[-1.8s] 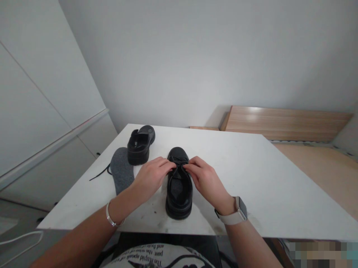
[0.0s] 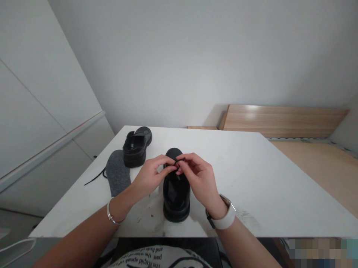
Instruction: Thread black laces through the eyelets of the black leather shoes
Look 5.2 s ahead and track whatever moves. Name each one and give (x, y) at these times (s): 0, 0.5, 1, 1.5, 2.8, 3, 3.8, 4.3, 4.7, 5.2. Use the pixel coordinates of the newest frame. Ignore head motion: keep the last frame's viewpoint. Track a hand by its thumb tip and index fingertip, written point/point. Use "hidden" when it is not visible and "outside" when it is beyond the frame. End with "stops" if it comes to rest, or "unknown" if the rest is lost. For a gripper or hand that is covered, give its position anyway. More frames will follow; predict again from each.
black shoelace: (176, 163) (174, 169) (182, 167) (177, 167) (179, 167) (180, 170) (180, 167) (179, 166) (178, 166) (175, 166)
left hand: (176, 166)/(177, 168) (178, 169)/(179, 172) (178, 171)/(182, 171) (174, 168)/(175, 171) (177, 168)/(178, 168) (177, 172)/(177, 170) (176, 167)/(179, 171) (174, 167)/(179, 166) (173, 172)/(177, 169) (153, 148)/(151, 137)
right hand: (181, 161)/(178, 160) (173, 167)/(165, 166) (182, 166)/(174, 163) (182, 167)/(177, 166) (183, 172)/(181, 174) (185, 176)/(182, 178) (182, 165)/(173, 165) (180, 164)/(175, 165) (182, 166)/(179, 166) (166, 210)/(174, 199)

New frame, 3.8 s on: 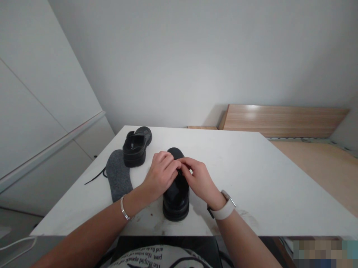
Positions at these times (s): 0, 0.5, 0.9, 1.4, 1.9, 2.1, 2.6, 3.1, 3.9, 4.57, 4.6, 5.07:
black leather shoe: (176, 186) (176, 186) (176, 186) (176, 182) (194, 162) (217, 141) (222, 145) stops
black leather shoe: (136, 147) (136, 147) (136, 147) (136, 147) (139, 144) (139, 143) (151, 142) (183, 169) (186, 156) (186, 156) (186, 156) (180, 181)
gray felt insole: (119, 176) (119, 176) (119, 176) (119, 176) (119, 176) (119, 176) (119, 176) (119, 176) (121, 178) (156, 165) (159, 165) (195, 144)
left hand: (175, 166)/(179, 170) (174, 166)/(179, 165) (172, 171)/(177, 169) (153, 147)/(151, 137) (147, 152)/(140, 148) (145, 155)/(140, 151) (155, 150)/(149, 149) (192, 192)/(187, 192) (122, 165)/(116, 155) (146, 148)/(134, 133) (152, 149)/(140, 134) (189, 167)/(190, 166)
right hand: (181, 164)/(173, 164) (179, 163)/(175, 164) (181, 165)/(178, 165) (166, 209)/(174, 198) (197, 178)/(198, 178) (214, 152)/(215, 153) (220, 151)/(221, 146) (221, 153)/(222, 145) (221, 154)/(222, 145) (159, 197)/(165, 160) (156, 200)/(162, 163) (199, 171)/(198, 159)

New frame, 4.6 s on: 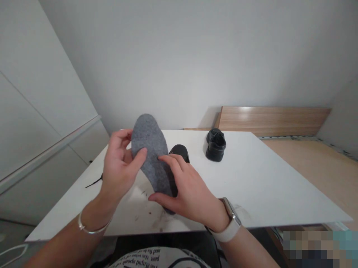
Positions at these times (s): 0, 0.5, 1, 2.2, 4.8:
black leather shoe: (179, 153) (176, 179) (176, 178) (180, 176) (181, 178)
gray felt insole: (153, 158) (184, 139) (169, 149) (215, 190) (181, 178)
left hand: (147, 148)/(136, 135) (184, 165)/(185, 165) (181, 156)/(183, 155) (175, 170)/(186, 152) (144, 161)/(146, 152)
right hand: (152, 195)/(157, 161) (192, 167)/(191, 157) (179, 175)/(178, 175) (213, 191)/(222, 199) (186, 191)/(179, 188)

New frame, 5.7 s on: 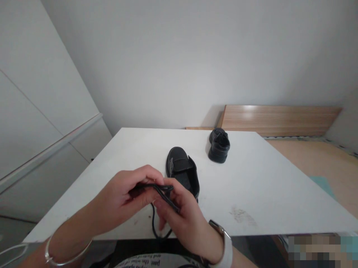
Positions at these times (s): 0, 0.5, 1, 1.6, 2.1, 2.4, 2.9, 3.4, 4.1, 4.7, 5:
black shoelace: (158, 194) (187, 181) (190, 225) (191, 226) hidden hidden (186, 131) (177, 148) (177, 146) (180, 148) (183, 148)
left hand: (158, 191)/(163, 191) (107, 158)/(109, 160) (165, 199)/(175, 188) (172, 205)/(182, 187) (88, 144)/(87, 125) (92, 129)/(82, 114) (75, 128)/(80, 124) (85, 132)/(90, 131) (165, 162)/(168, 162) (169, 162)/(172, 162) (170, 161)/(171, 163)
right hand: (152, 204)/(153, 185) (253, 189)/(243, 181) (205, 201)/(194, 203) (209, 221)/(193, 221) (264, 167)/(267, 160) (259, 153)/(273, 134) (286, 138)/(282, 135) (240, 137)/(241, 133) (194, 158)/(194, 160) (192, 158)/(191, 160) (191, 158)/(189, 159)

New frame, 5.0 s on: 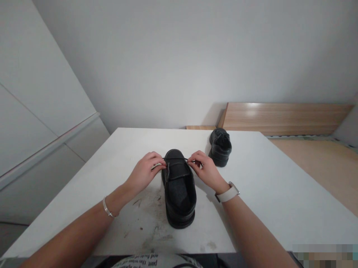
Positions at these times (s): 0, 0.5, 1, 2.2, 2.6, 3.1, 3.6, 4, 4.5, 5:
black shoelace: (175, 159) (176, 158) (175, 161) (155, 164) (157, 166) (173, 145) (161, 102) hidden (170, 89) hidden
left hand: (166, 165)/(166, 168) (167, 164)/(171, 163) (165, 166)/(170, 170) (161, 147)/(164, 145) (160, 164)/(158, 163) (169, 145)/(165, 146) (177, 170)/(184, 163) (190, 178)/(188, 162) (186, 161)/(179, 138) unknown
right hand: (189, 162)/(187, 164) (189, 162)/(183, 162) (188, 162)/(184, 165) (174, 157)/(170, 155) (174, 157)/(170, 155) (180, 130)/(177, 126) unknown

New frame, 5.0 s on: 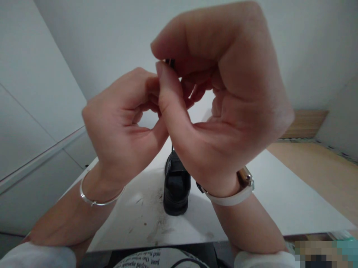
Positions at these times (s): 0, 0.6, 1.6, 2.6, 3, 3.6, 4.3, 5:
black leather shoe: hidden hidden hidden hidden hidden hidden (192, 159) (185, 174)
black shoelace: hidden (175, 156) (165, 171) (176, 161) (177, 160) (177, 161) (178, 159) (180, 159)

